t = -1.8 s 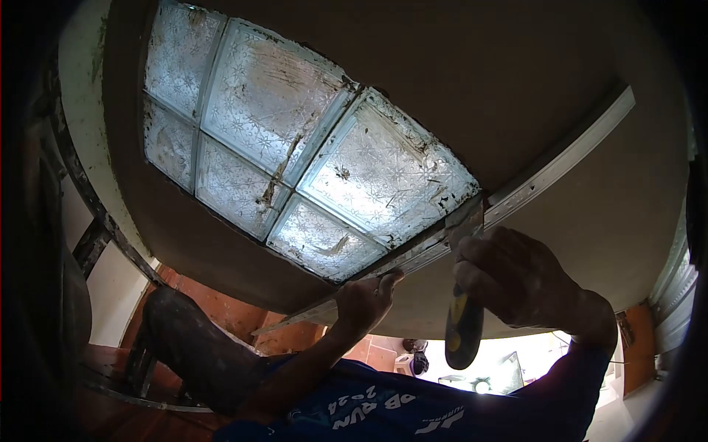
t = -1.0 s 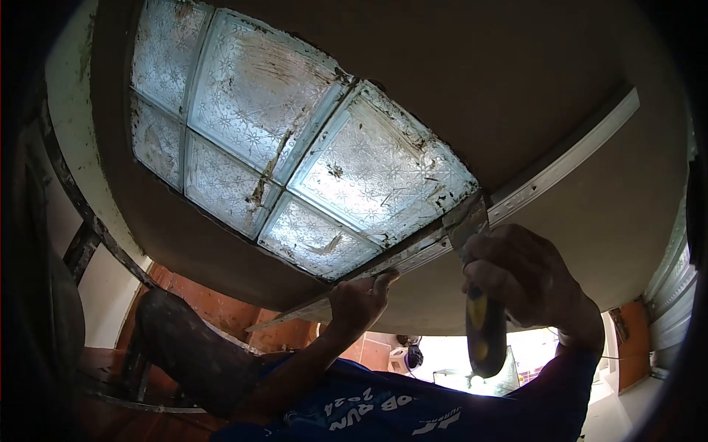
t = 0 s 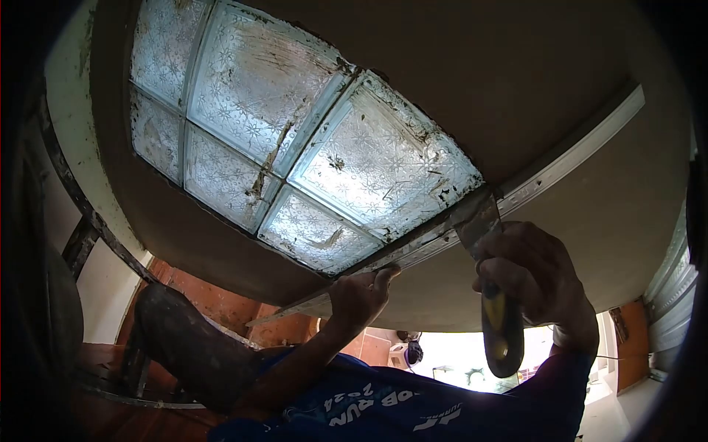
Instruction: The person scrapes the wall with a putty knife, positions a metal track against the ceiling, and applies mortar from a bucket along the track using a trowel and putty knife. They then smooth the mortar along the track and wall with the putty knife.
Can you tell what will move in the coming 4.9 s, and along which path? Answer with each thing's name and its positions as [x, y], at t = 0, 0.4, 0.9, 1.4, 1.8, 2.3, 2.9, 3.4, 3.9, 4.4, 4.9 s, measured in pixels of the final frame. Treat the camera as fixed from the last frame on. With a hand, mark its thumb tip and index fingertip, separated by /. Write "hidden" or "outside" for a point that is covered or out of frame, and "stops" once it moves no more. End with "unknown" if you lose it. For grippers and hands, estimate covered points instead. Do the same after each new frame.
putty knife with black and yellow handle: [492, 282] [477, 297] [485, 302] [474, 294] [461, 287] [450, 278] [512, 274] [520, 282] [509, 301] [422, 262] [432, 282]
long metal track: [442, 240] [434, 246] [435, 243] [434, 244] [432, 245] [420, 252] [428, 244] [431, 245] [427, 245] [400, 255] [414, 250]
right hand: [479, 285]/[494, 269] [467, 299]/[479, 287] [475, 302]/[486, 294] [465, 295]/[478, 285] [452, 295]/[465, 282] [447, 285]/[453, 286] [525, 287]/[547, 269] [536, 287]/[543, 272] [483, 325]/[515, 314] [436, 257]/[423, 237] [444, 281]/[419, 255]

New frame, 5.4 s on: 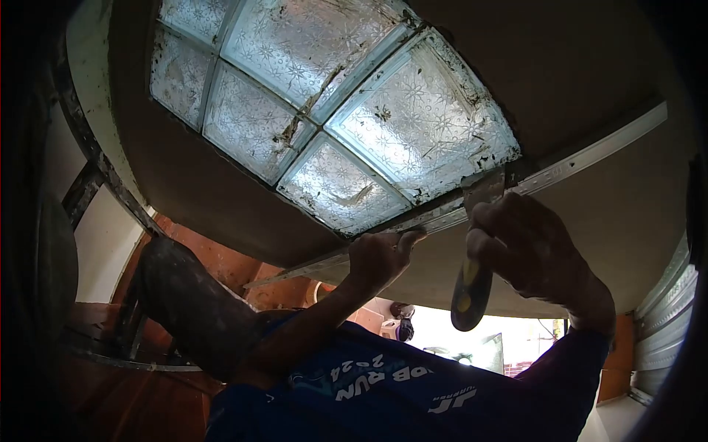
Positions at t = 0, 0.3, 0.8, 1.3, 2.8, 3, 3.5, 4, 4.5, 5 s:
putty knife with black and yellow handle: [479, 254] [485, 256] [510, 250] [532, 247] [507, 273] [476, 297] hidden hidden hidden hidden
long metal track: [451, 215] [453, 215] [461, 215] [466, 213] [451, 218] [443, 219] [478, 193] [343, 258] [336, 266] [417, 223]
left hand: [421, 234]/[399, 255] [421, 233]/[399, 257] [416, 236]/[400, 254] [416, 235]/[402, 253] [415, 237]/[401, 251] [415, 242]/[405, 240] [412, 235]/[397, 244] [418, 229]/[399, 240] [417, 232]/[398, 248] [418, 232]/[399, 246]
right hand: [486, 251]/[486, 242] [490, 262]/[494, 253] [504, 256]/[512, 237] [518, 252]/[534, 231] [494, 282]/[509, 273] [459, 311]/[478, 298] unknown

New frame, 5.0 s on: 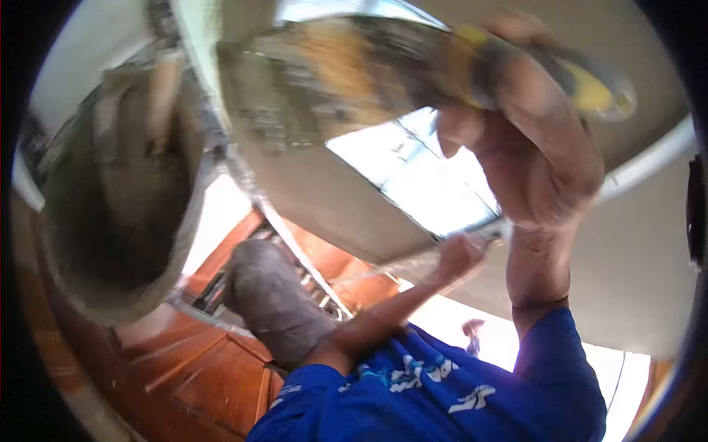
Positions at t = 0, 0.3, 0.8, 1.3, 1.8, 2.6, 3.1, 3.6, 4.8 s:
putty knife with black and yellow handle: [442, 72] [542, 237] [517, 257] [512, 257] [513, 263] [497, 267] [522, 256] [540, 248] [605, 277]
long metal track: [494, 231] [494, 231] [504, 232] [506, 231] [508, 232] [493, 234] [509, 233] [517, 233] [526, 230]
right hand: [516, 95]/[471, 20] [533, 276]/[545, 263] [512, 271]/[516, 265] [508, 265]/[508, 253] [506, 274]/[507, 257] [491, 280]/[490, 267] [518, 267]/[519, 258] [538, 255]/[536, 251] [621, 315]/[623, 306]

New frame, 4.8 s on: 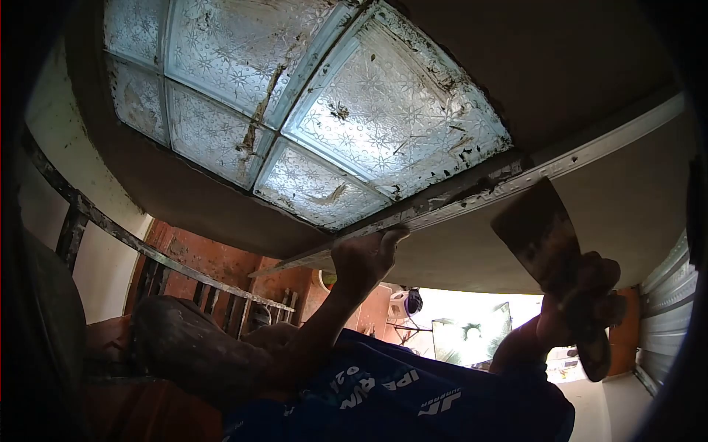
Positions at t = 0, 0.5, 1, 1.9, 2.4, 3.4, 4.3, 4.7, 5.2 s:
putty knife with black and yellow handle: [562, 276] [502, 253] [474, 261] [501, 264] [499, 258] [409, 272] [509, 267] [507, 263] [510, 261]
left hand: [402, 232]/[389, 251] [397, 232]/[394, 237] [400, 233]/[392, 246] [396, 234]/[392, 243] [403, 232]/[388, 251] [397, 231]/[381, 254] [398, 233]/[387, 245] [393, 236]/[393, 237] [400, 232]/[390, 245]
right hand: [586, 327]/[588, 310] [471, 269]/[494, 235] [443, 268]/[469, 265] [462, 272]/[497, 266] [460, 255]/[495, 247] [395, 282]/[411, 276] [474, 258]/[507, 252] [473, 267]/[507, 262] [469, 263]/[506, 247]

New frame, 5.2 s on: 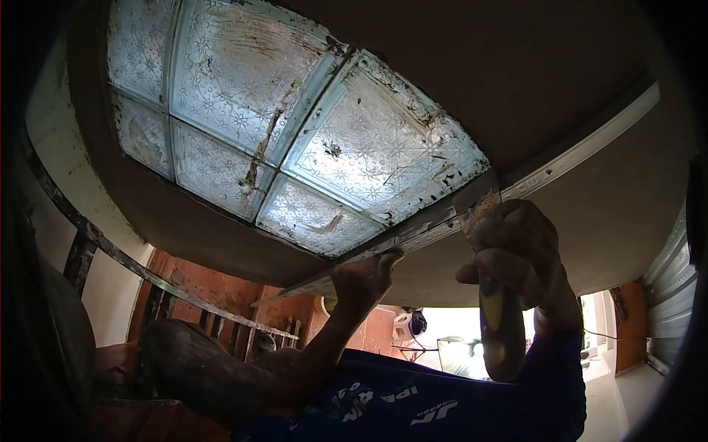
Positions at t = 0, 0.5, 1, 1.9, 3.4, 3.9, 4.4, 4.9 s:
putty knife with black and yellow handle: [491, 271] [498, 302] hidden hidden hidden [422, 325] [388, 298] [371, 308]
long metal track: [442, 229] [438, 227] [444, 211] [330, 280] [424, 225] [390, 245] [380, 253] [413, 245]
left hand: [395, 255]/[387, 267] [395, 254]/[386, 267] [393, 258]/[384, 255] [391, 243]/[387, 243] [394, 259]/[382, 261] [393, 256]/[377, 274] [388, 261]/[377, 275] [384, 271]/[375, 279]
right hand: [455, 276]/[486, 259] [456, 297]/[487, 283] unknown

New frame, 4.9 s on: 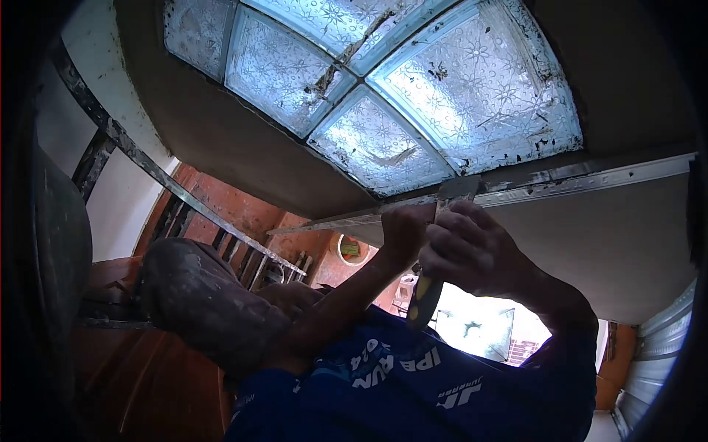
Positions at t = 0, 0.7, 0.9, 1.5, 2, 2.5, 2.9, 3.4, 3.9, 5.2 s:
putty knife with black and yellow handle: [439, 254] [459, 255] [522, 283] [532, 231] [484, 229] [545, 269] [462, 274] [477, 243] [473, 268] [547, 275]
long metal track: [481, 200] [496, 196] [482, 196] [465, 195] [459, 195] [476, 194] [473, 196] [462, 198] [456, 200] [502, 191]
left hand: [444, 220]/[433, 226] [453, 210]/[438, 221] [464, 204]/[440, 223] [463, 205]/[441, 223] [464, 206]/[440, 225] [467, 206]/[441, 224] [465, 207]/[439, 221] [465, 206]/[440, 223] [456, 207]/[436, 223] [451, 206]/[449, 206]
right hand: [431, 264]/[434, 255] [451, 275]/[453, 266] [500, 294]/[512, 286] [539, 236]/[551, 226] [476, 257]/[480, 255] [523, 279]/[537, 260] [465, 267]/[463, 252] [472, 250]/[473, 247] [464, 277]/[468, 272] [541, 279]/[542, 284]

